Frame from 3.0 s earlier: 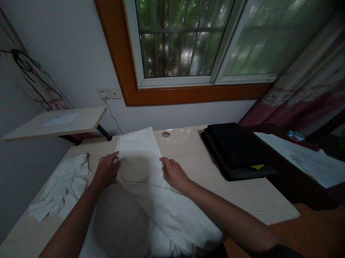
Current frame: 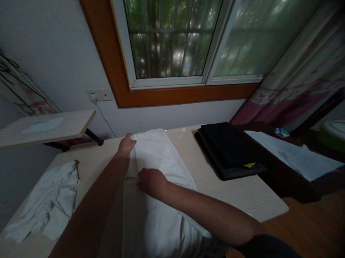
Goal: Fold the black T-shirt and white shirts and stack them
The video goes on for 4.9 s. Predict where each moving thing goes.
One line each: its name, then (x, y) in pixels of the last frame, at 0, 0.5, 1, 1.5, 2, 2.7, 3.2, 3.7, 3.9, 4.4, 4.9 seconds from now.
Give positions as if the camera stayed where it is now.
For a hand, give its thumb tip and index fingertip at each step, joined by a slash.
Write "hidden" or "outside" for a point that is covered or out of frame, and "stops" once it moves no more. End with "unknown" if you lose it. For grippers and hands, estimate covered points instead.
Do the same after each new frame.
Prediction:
white shirt: (157, 205) (158, 203) (157, 205) (156, 207) (157, 195) (158, 199) (157, 199) (157, 200) (157, 200) (157, 200) (157, 206)
left hand: (135, 141)/(133, 135) (134, 135)/(131, 129) (133, 137)/(131, 131) (132, 137)/(131, 131) (136, 153)/(138, 147) (126, 172)/(129, 173) (126, 176)/(131, 175) (125, 180)/(129, 180) (127, 178)/(130, 178) (130, 175)/(132, 177) (133, 177)/(136, 176)
right hand: (139, 184)/(141, 179) (139, 170)/(140, 171) (128, 177)/(130, 175) (128, 183)/(127, 183) (151, 171)/(145, 171) (157, 180)/(150, 169) stops

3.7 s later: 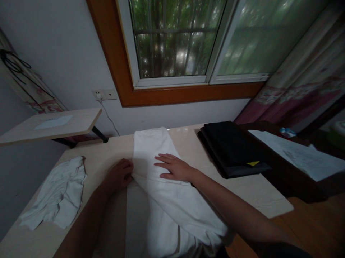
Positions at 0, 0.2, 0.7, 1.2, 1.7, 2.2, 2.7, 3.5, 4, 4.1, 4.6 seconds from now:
left hand: (130, 175)/(133, 176) (131, 174)/(135, 173) (134, 171)/(136, 173) (137, 172)/(140, 172) (138, 171)/(144, 162) (137, 170)/(142, 161) (137, 170)/(142, 160) (137, 165)/(139, 156) (136, 150)/(138, 142) (135, 149)/(137, 142) (135, 154)/(138, 147)

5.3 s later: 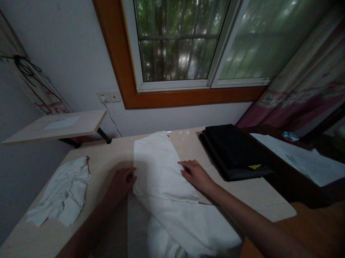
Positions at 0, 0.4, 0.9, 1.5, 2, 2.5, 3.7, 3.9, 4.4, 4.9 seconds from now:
white shirt: (164, 199) (164, 196) (166, 192) (165, 190) (165, 190) (165, 190) (161, 181) (161, 182) (161, 183) (163, 185)
left hand: (134, 177)/(136, 169) (135, 168)/(135, 163) (135, 153)/(136, 150) (134, 146)/(136, 145) (135, 166)/(137, 160) (137, 170)/(141, 164) (138, 179)/(143, 172) (138, 180)/(142, 173) (133, 179)/(139, 171) (130, 179)/(137, 171)
right hand: (183, 170)/(178, 164) (182, 164)/(177, 159) (178, 151)/(173, 148) (174, 143)/(171, 141) (175, 151)/(174, 145) (178, 157)/(176, 158) (195, 161)/(193, 152) (198, 159)/(197, 149) (185, 200)/(178, 191) (196, 194)/(203, 200)

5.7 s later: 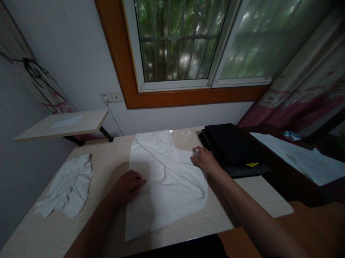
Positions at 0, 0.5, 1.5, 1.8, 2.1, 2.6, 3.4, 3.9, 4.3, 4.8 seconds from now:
white shirt: (162, 181) (161, 181) (157, 182) (157, 181) (158, 182) (157, 183) stops
left hand: (138, 186)/(146, 183) (139, 182)/(144, 172) (133, 188)/(140, 183) (134, 183)/(139, 185) (141, 187)/(140, 184) (135, 214)/(137, 213) (129, 207)/(132, 206) (135, 154)/(133, 154) (133, 150)/(132, 150) (131, 154)/(132, 149)
right hand: (193, 158)/(195, 149) (178, 169)/(177, 168) (172, 158)/(174, 149) (175, 160)/(175, 152) (179, 159)/(178, 153) (178, 163)/(175, 156) (177, 171)/(173, 164) (176, 168)/(173, 164) (177, 168)/(175, 165) (177, 171)/(173, 169)

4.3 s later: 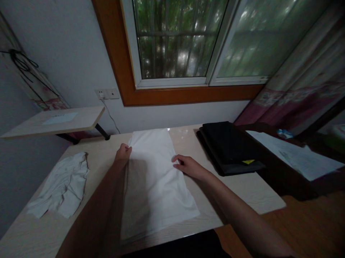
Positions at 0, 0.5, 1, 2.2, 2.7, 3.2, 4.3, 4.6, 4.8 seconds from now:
left hand: (131, 148)/(130, 148) (128, 152)/(130, 147) (128, 151)/(131, 146) (132, 188)/(132, 188) (123, 191)/(122, 190) (127, 205)/(126, 204) (122, 190)/(126, 187) (127, 158)/(127, 156) (130, 153)/(126, 151)
right hand: (175, 166)/(173, 163) (175, 169)/(171, 167) (165, 160)/(162, 153) (151, 229)/(147, 205) (182, 203)/(172, 192) (194, 207)/(189, 207) (185, 198)/(189, 203) (175, 186)/(178, 192) (171, 179)/(172, 183)

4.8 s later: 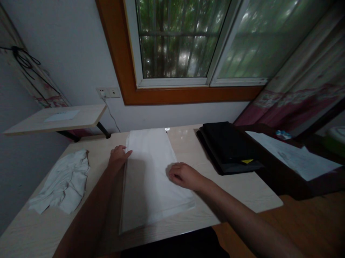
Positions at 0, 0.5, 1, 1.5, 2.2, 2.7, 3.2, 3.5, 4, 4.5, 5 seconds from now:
left hand: (131, 151)/(127, 149) (131, 151)/(129, 148) (129, 149)/(127, 150) (127, 147)/(126, 142) (125, 152)/(124, 148) (132, 165)/(129, 153) (125, 176)/(126, 175) (125, 180)/(122, 182) (126, 181)/(123, 190) (128, 180)/(126, 189) (125, 154)/(126, 150)
right hand: (171, 177)/(172, 181) (168, 175)/(167, 177) (169, 175)/(168, 176) (170, 172)/(165, 164) (170, 174)/(166, 164) (172, 173)/(168, 166) (171, 176)/(168, 168) (172, 175)/(173, 173) (173, 179)/(178, 182) (171, 180)/(174, 180) (172, 178)/(174, 181)

